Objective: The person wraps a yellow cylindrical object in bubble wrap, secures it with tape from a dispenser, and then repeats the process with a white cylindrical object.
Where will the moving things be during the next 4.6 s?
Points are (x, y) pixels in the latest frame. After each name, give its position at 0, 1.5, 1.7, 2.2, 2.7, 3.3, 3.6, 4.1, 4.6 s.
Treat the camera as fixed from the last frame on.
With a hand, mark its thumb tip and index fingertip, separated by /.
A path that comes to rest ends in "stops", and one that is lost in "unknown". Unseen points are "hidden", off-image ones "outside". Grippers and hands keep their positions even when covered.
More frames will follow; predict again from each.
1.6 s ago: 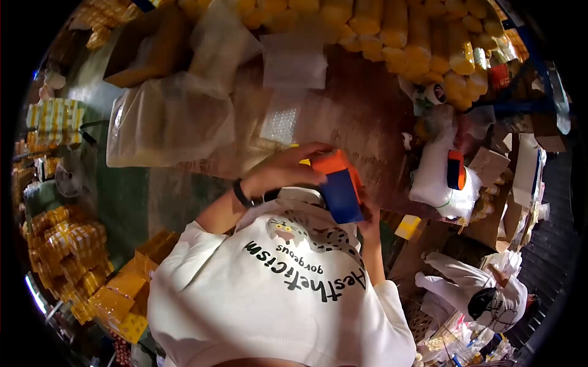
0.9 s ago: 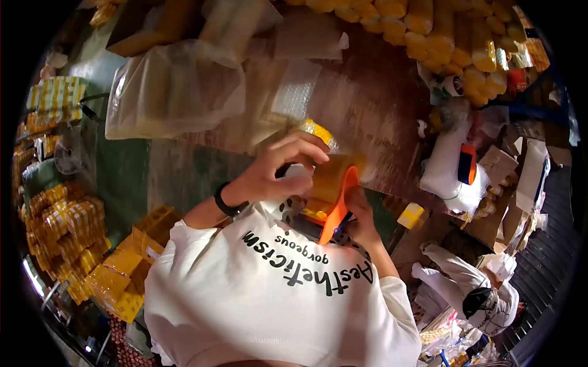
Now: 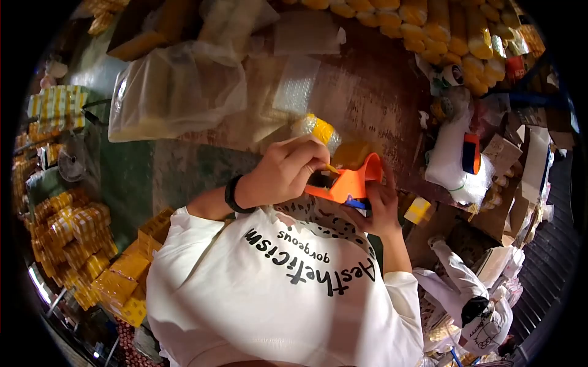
orange and blue tape dispenser: (350, 181) (337, 153) (333, 153) (324, 160) (325, 155) (368, 170) (399, 187) (390, 169) (396, 151)
yellow-taped bubble-wrapped cylinder: (319, 132) (319, 132) (319, 132) (315, 131) (314, 129) (320, 133) (331, 131) (337, 132) (365, 127)
left hand: (313, 157)/(318, 157) (279, 108)/(279, 111) (279, 105)/(276, 107) (283, 112)/(281, 113) (292, 134)/(291, 112) (302, 139)/(316, 116) (312, 141)/(322, 112) (358, 154)/(378, 145) (354, 155)/(362, 107)
right hand: (347, 202)/(362, 185) (342, 165)/(356, 160) (337, 164)/(352, 161) (322, 173)/(339, 160) (322, 168)/(339, 153) (373, 183)/(384, 167) (400, 196)/(410, 183) (392, 173)/(398, 165) (403, 156)/(406, 161)

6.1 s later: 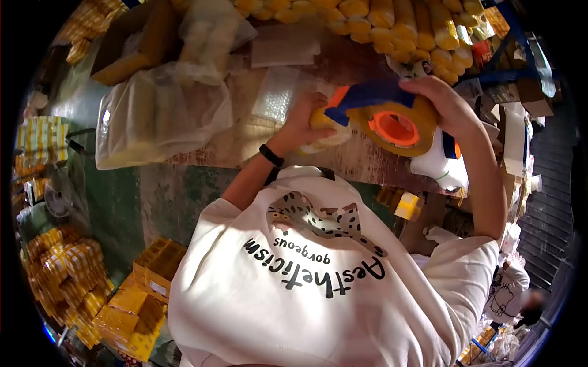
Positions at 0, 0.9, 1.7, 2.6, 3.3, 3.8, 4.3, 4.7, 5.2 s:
orange and blue tape dispenser: (381, 110) (371, 139) (335, 150) (331, 145) (343, 142) (268, 149) (284, 140) (322, 144) (315, 139)
yellow-taped bubble-wrapped cylinder: (329, 126) hidden (303, 128) (263, 138) (279, 134) (247, 138) (236, 155) (260, 152) (274, 141)
left hand: (333, 133)/(325, 99) (330, 146)/(345, 110) (295, 140)/(303, 107) (251, 130)/(250, 126) (293, 156)/(307, 117) (241, 169)/(230, 126) (218, 183)/(205, 153) (249, 182)/(234, 156) (279, 167)/(270, 135)
right hand: (403, 81)/(395, 84) (381, 143)/(384, 141) (345, 157)/(347, 151) (337, 151)/(341, 138) (346, 141)/(352, 139) (283, 151)/(283, 134) (291, 138)/(293, 132) (332, 148)/(334, 131) (320, 141)/(328, 128)

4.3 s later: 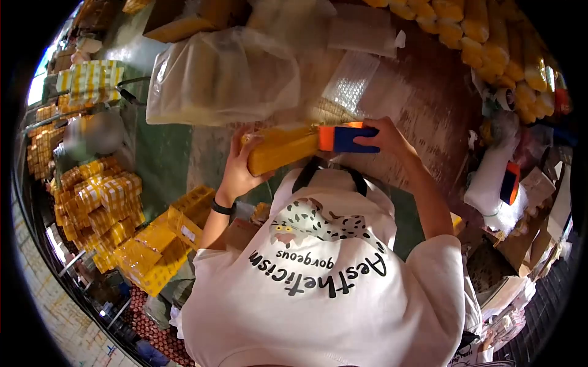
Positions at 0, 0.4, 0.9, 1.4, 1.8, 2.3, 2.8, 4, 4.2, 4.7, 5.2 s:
orange and blue tape dispenser: (348, 139) (388, 158) (383, 150) (391, 135) (374, 132) (391, 148) (400, 150) (418, 152) (414, 150) (424, 146) (448, 152)
yellow-taped bubble-wrapped cylinder: (294, 147) (316, 145) (333, 132) (316, 135) (321, 138) (324, 136) (326, 139) (345, 137) (345, 137) (336, 136) (346, 141)
left hand: (270, 171)/(261, 139) (301, 176)/(292, 147) (337, 164)/(335, 128) (353, 144)/(350, 120) (354, 150)/(342, 117) (355, 153)/(342, 118) (355, 155)/(343, 120) (352, 156)/(343, 122) (352, 155)/(344, 123) (357, 154)/(360, 127) (353, 166)/(383, 142)
right hand: (356, 140)/(360, 132) (395, 166)/(402, 147) (385, 152)/(397, 139) (337, 129)/(345, 126) (365, 129)/(376, 123) (392, 148)/(403, 151) (393, 145)/(413, 147) (423, 155)/(428, 145) (417, 148)/(426, 143) (422, 139)/(440, 147) (450, 155)/(461, 163)

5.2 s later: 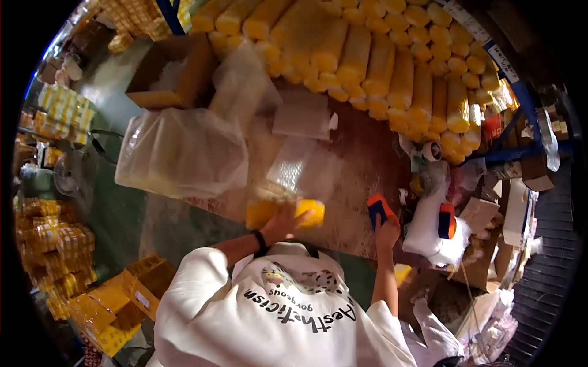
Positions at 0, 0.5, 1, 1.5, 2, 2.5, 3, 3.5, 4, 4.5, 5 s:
orange and blue tape dispenser: (379, 212) (369, 218) stops
yellow-taped bubble-wrapped cylinder: (285, 215) (296, 197) (341, 177) (322, 36) (323, 36) (355, 61) (355, 61) (355, 61) (355, 61) (355, 61) hidden
cream-white cylinder: hidden hidden hidden hidden hidden (241, 106) (245, 112) (287, 167) (401, 258) (405, 257) (383, 253)
clear bubble wrap pouch: (299, 167) (299, 167) (299, 167) (299, 167) (299, 167) (299, 167) (299, 167) (299, 167) (320, 180) (318, 190) (339, 221)
left hand: (294, 236)/(317, 213) (295, 198)/(307, 189) (344, 185)/(338, 157) (252, 203)/(261, 197) (239, 202)/(238, 196) (257, 166)/(257, 157) (257, 129)/(243, 102) (277, 189)/(275, 172) (289, 155)/(288, 141) (330, 215)/(330, 210) (338, 215)/(335, 213)
right hand: (379, 214)/(390, 218) (373, 216)/(389, 212) (351, 195)/(338, 180) (324, 40)/(345, 34) (308, 79)/(314, 63) (270, 213)/(270, 210) (314, 193)/(314, 192) (312, 181)/(298, 179) (417, 260)/(401, 243) (418, 258)/(400, 245) (394, 238)/(368, 249)

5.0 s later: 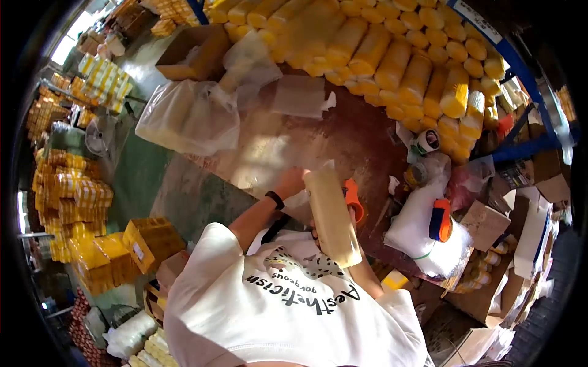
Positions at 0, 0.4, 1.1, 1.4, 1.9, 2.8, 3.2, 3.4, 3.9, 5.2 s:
cream-white cylinder: (333, 217) (314, 216) (262, 203) (251, 201) (267, 204) (287, 178) (286, 177) (287, 174) (284, 174) (295, 181)
clear bubble wrap pouch: (308, 188) (301, 174) (302, 143) (272, 137) (265, 193) (284, 182) (280, 182) (285, 179) (283, 165) (295, 180)
left hand: (307, 181)/(305, 179) (287, 167)/(286, 165) (245, 165)/(260, 161) (235, 173)/(241, 165) (246, 211)/(251, 210) (270, 164)/(274, 152) (277, 150)/(275, 152) (278, 145)/(276, 144) (294, 189)/(303, 190) (277, 173)/(281, 170)
right hand: (351, 206)/(319, 210) (327, 204)/(310, 207) (294, 161)/(297, 154) (268, 182)/(267, 179) (290, 210)/(289, 209) (298, 217)/(290, 206) (302, 212)/(316, 184) (292, 202)/(314, 179) (297, 207)/(305, 193) (318, 189)/(320, 187)

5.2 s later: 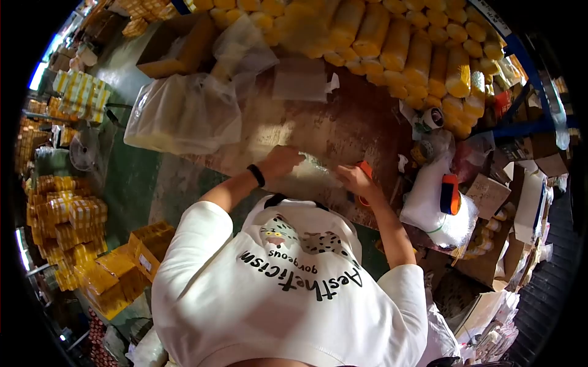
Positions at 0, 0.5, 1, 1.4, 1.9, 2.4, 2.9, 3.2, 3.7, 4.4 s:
orange and blue tape dispenser: (365, 179) (365, 179) (365, 179) (364, 185) (345, 192) (323, 172) (321, 170) (337, 179) (332, 169) (338, 172)
cream-white cylinder: (314, 172) (309, 173) (304, 167) (295, 152) (302, 147) (295, 140) stops
clear bubble wrap pouch: (314, 170) (309, 173) (304, 167) (295, 152) (304, 144) (296, 137) stops
left hand: (292, 164)/(296, 160) (290, 157)/(286, 154) (319, 177)/(329, 165) (314, 176)/(327, 173) (291, 173)/(307, 169) (296, 167)/(301, 166) (296, 167)/(295, 166) (299, 170)/(297, 170) (267, 157)/(266, 162) (280, 167)/(271, 165)
right hand: (338, 177)/(339, 174) (338, 169)/(339, 168) (342, 160)/(347, 158) (352, 196)/(365, 192) (355, 210)/(356, 195) (340, 190)/(336, 172) (328, 172)/(330, 164) (344, 187)/(350, 174) (337, 172)/(346, 167) (341, 173)/(348, 168)

